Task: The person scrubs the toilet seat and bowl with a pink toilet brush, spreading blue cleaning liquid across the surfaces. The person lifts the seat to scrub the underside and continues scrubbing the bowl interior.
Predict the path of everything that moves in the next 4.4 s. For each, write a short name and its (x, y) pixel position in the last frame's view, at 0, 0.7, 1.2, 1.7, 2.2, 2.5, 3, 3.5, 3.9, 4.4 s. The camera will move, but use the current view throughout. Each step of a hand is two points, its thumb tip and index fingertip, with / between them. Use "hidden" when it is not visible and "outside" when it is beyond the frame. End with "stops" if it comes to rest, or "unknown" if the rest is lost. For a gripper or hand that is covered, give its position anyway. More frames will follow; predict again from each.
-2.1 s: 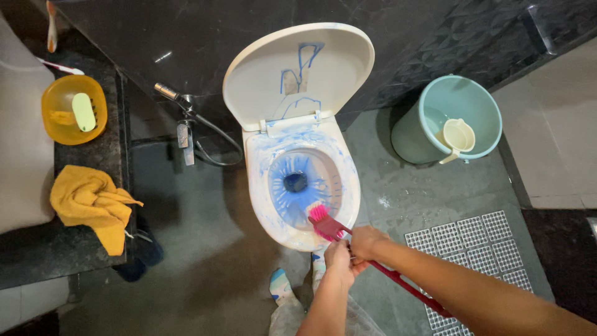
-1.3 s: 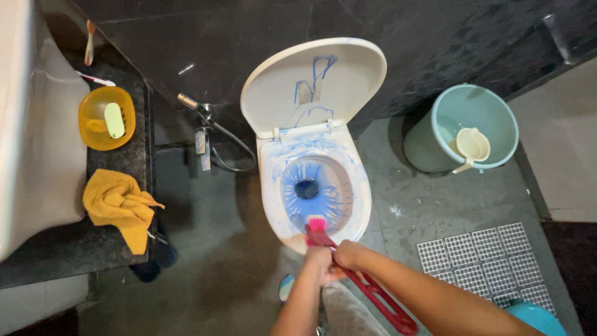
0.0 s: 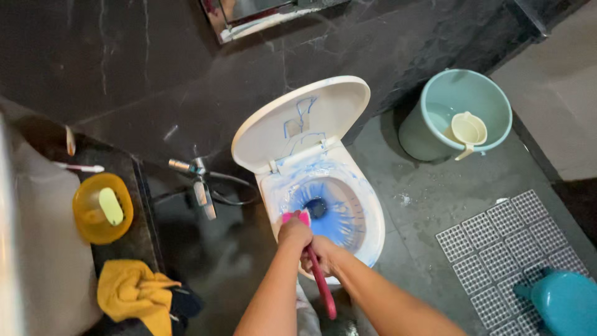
pink toilet brush: (312, 259) (304, 237) (319, 211) (311, 229) (314, 255) (303, 233) (312, 216) (302, 214) (328, 219) (330, 222)
left hand: (302, 232)/(297, 210) (307, 212)/(305, 197) (327, 196)/(324, 192) (317, 215)/(312, 210) (305, 236)/(305, 240) (303, 242)/(305, 239) (312, 223)/(308, 211) (307, 227)/(300, 215) (330, 235)/(328, 217) (334, 242)/(328, 227)
right hand: (301, 242)/(304, 248) (308, 221)/(306, 229) (317, 198)/(312, 203) (312, 213)/(308, 219) (304, 234)/(306, 245) (306, 236)/(302, 233) (318, 212)/(315, 204) (308, 213)/(307, 205) (335, 217)/(337, 202) (336, 222)/(336, 208)

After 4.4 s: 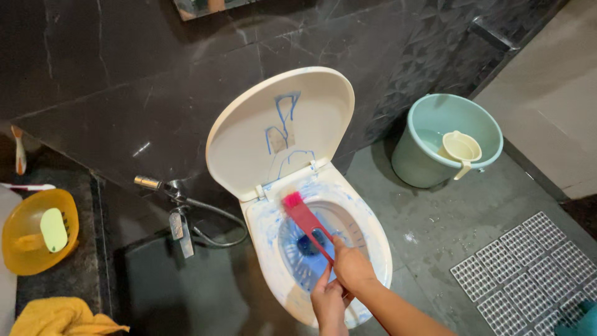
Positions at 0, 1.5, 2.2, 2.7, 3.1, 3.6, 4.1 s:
pink toilet brush: (332, 257) (321, 275) (314, 237) (285, 224) (275, 214) (262, 202) (261, 185)
left hand: (340, 281)/(331, 264) (320, 279)/(309, 266) (314, 250)/(303, 236) (284, 232)/(273, 216) (275, 229)/(265, 213) (258, 217)/(251, 195) (249, 201)/(248, 181)
right hand: (339, 256)/(337, 239) (322, 278)/(327, 268) (324, 235)/(326, 244) (293, 220)/(295, 231) (284, 219)/(285, 230) (263, 212)/(268, 220) (264, 194)/(262, 206)

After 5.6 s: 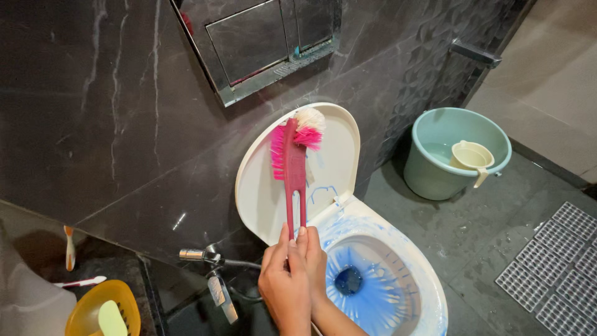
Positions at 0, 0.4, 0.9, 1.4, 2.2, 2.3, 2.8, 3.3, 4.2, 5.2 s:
pink toilet brush: (297, 222) (318, 220) (328, 240) (313, 230) (309, 266) (310, 274) (332, 293) (321, 263) (327, 225) (324, 290)
left hand: (291, 245)/(285, 225) (320, 231)/(312, 220) (324, 244)/(324, 236) (309, 253)/(302, 237) (309, 279)/(297, 269) (311, 286)/(300, 275) (332, 300)/(322, 293) (325, 285)/(312, 275) (331, 245)/(319, 231) (326, 301)/(314, 293)
right hand: (298, 233)/(297, 245) (316, 233)/(307, 240) (314, 251)/(306, 252) (316, 237)/(316, 246) (313, 264)/(320, 265) (315, 270)/(323, 271) (334, 285)/(341, 286) (327, 272)/(336, 271) (335, 227)/(335, 234) (330, 285)/(337, 288)

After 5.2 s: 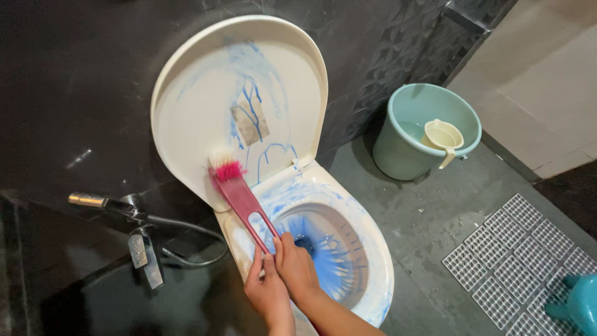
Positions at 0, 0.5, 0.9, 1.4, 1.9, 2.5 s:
pink toilet brush: (269, 245) (250, 168) (241, 207) (267, 247) (251, 180) (267, 246)
left hand: (268, 256)/(258, 247) (245, 184)/(237, 175) (234, 209)/(218, 197) (262, 244)/(255, 232) (243, 188)/(230, 171) (260, 246)/(254, 235)
right hand: (275, 239)/(283, 244) (255, 179)/(262, 187) (251, 212)/(261, 214) (276, 244)/(284, 247) (257, 194)/(266, 198) (273, 253)/(277, 260)

